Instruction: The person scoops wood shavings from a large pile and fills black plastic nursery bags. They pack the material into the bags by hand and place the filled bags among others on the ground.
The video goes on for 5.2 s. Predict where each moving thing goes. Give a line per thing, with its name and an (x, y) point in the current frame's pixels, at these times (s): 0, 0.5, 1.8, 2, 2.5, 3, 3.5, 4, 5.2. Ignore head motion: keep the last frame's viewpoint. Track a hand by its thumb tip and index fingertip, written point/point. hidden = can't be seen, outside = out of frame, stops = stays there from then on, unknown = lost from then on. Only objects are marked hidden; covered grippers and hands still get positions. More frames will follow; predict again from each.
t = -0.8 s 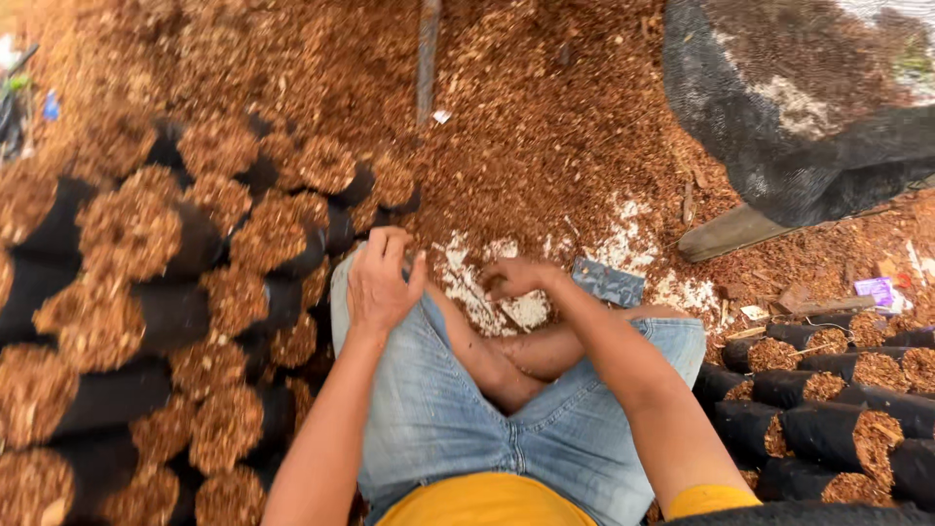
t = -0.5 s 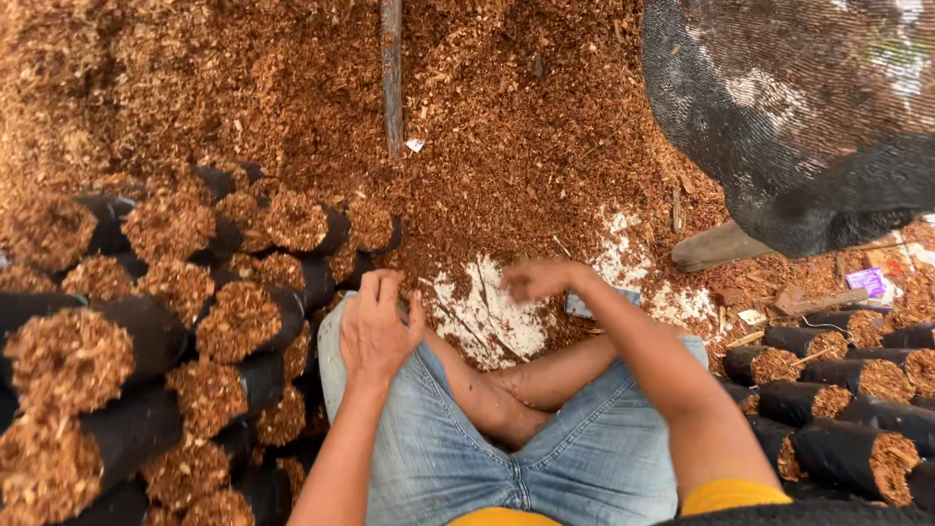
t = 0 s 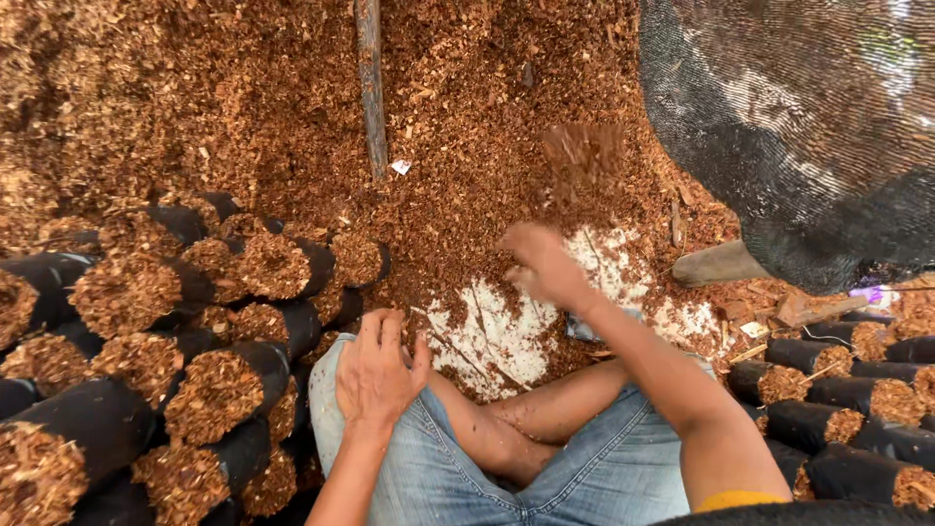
black plastic nursery bag: hidden hidden hidden hidden hidden hidden hidden (538, 350) (534, 378)
flat stack of folded black plastic bags: (596, 326) (596, 326) (508, 348) (520, 345) (521, 347) (519, 348) (517, 343) (516, 362) (627, 292)
left hand: (420, 334)/(404, 315) (419, 336)/(401, 319) (514, 341)/(514, 342) (517, 354)/(519, 346) (516, 364)/(515, 364) (514, 351)/(503, 343) (510, 351)/(504, 370) (519, 354)/(511, 367) (519, 357)/(520, 354)
right hand: (508, 271)/(503, 239) (462, 206)/(463, 177) (512, 354)/(509, 337) (518, 376)/(516, 364) (522, 371)/(520, 361) (512, 397)/(525, 380) (521, 351)/(516, 350) (522, 362)/(521, 361) (556, 342)/(593, 300)

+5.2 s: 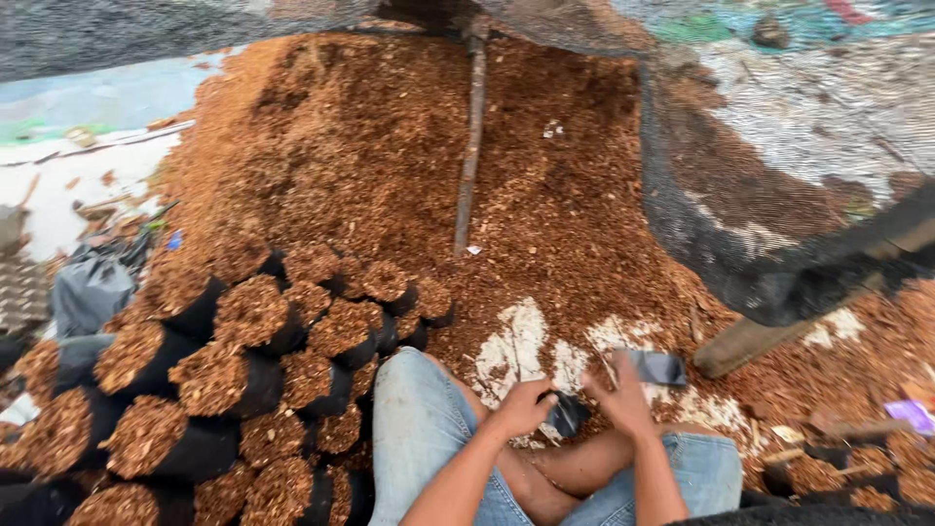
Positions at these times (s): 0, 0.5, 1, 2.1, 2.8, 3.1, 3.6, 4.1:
black plastic nursery bag: (564, 415) (568, 384) (559, 386) (551, 384) (547, 379) (546, 387) (554, 387) (556, 386)
left hand: (552, 392)/(553, 394) (553, 364)/(537, 358) (537, 385)/(538, 375) (549, 380)/(552, 374) (557, 397)/(569, 382) (537, 364)/(531, 350) (529, 369)/(536, 372) (532, 369)/(535, 366)
right hand: (584, 381)/(618, 359) (571, 387)/(582, 398) (575, 382)/(589, 392) (556, 410)/(552, 411) (552, 399)/(547, 394) (541, 402)/(537, 395) (549, 387)/(542, 380) (558, 381)/(552, 373)

